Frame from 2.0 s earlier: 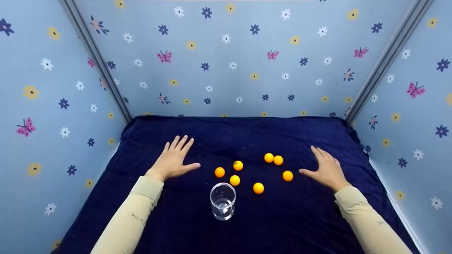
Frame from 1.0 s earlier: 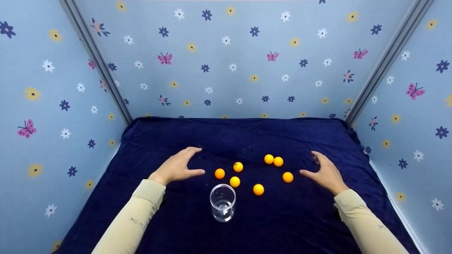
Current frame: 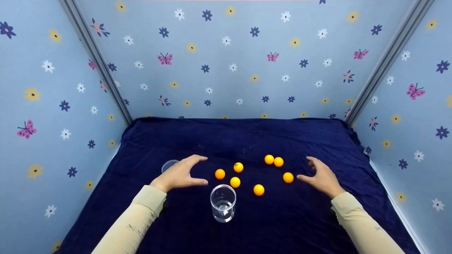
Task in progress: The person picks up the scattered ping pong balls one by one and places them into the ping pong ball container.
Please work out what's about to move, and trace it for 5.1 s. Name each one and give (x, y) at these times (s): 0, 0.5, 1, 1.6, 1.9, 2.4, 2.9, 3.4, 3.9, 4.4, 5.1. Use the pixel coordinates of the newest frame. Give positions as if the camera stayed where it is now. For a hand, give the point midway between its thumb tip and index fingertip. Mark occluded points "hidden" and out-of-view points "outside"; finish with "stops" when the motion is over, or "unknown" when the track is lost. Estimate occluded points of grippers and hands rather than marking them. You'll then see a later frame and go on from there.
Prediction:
orange ping pong ball: (288, 178) (288, 178) (288, 178) (288, 178) (288, 178) (288, 178) (288, 177) (287, 176) (284, 173) (281, 170) (274, 171)
left hand: (202, 167) (206, 173) (210, 180) (215, 191) (217, 194) (219, 195) (218, 193) (214, 191) stops
right hand: (297, 163) (295, 165) (291, 168) (287, 171) (285, 172) (282, 173) (282, 173) (280, 172) (278, 169) (275, 167) (267, 167)

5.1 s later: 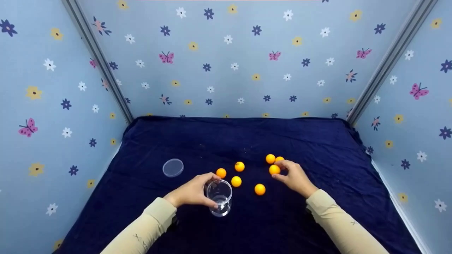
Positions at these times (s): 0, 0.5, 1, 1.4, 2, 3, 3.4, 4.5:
orange ping pong ball: (275, 170) (267, 171) (261, 174) (256, 177) (249, 181) (237, 185) (232, 186) (225, 192)
right hand: (269, 166) (261, 168) (255, 171) (250, 174) (243, 177) (231, 182) (226, 184) (220, 190)

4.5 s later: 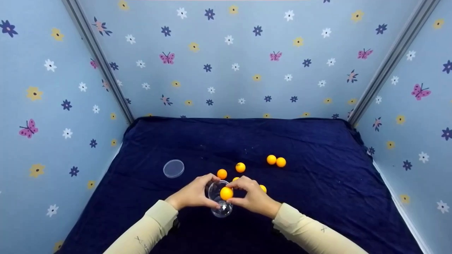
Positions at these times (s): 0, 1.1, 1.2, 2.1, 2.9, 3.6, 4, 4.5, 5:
orange ping pong ball: (226, 193) (224, 202) (224, 204) (225, 208) stops
right hand: (221, 191) (222, 191) (222, 191) (241, 182) (250, 182) (252, 185) stops

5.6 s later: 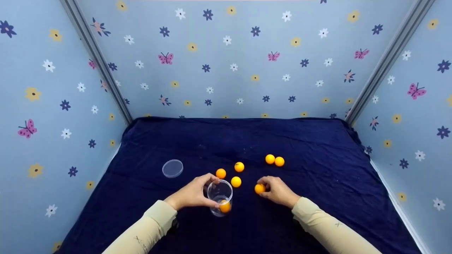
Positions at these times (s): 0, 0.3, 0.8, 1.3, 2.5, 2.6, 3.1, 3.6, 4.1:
orange ping pong ball: (260, 189) (260, 187) (258, 184) (257, 181) (247, 181) (247, 181) (241, 182) (236, 184) (231, 185)
right hand: (254, 186) (254, 185) (253, 181) (250, 178) (242, 178) (241, 178) (235, 179) (230, 181) (227, 182)

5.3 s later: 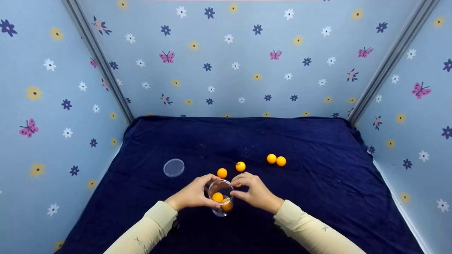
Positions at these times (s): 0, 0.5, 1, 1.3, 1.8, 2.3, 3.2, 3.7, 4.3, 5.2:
orange ping pong ball: (238, 184) (238, 184) (238, 184) (238, 184) (238, 184) (238, 184) (236, 180) (237, 177) (237, 173) (242, 170)
right hand: (225, 186) (232, 177) (234, 177) (234, 176) (232, 177) (231, 179) (229, 177) (230, 174) (231, 169) (235, 166)

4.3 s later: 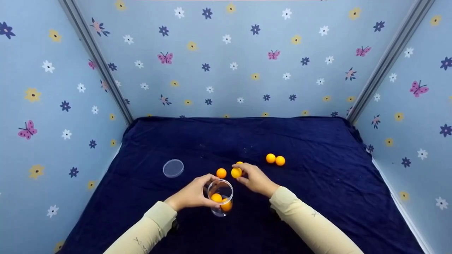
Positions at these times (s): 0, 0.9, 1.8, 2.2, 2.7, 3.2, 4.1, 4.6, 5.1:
orange ping pong ball: (236, 173) (240, 170) (239, 171) (236, 173) (232, 177) (229, 181) (224, 188) (224, 189) (221, 192)
right hand: (230, 169) (234, 166) (233, 168) (230, 169) (226, 174) (223, 177) (220, 185) stops

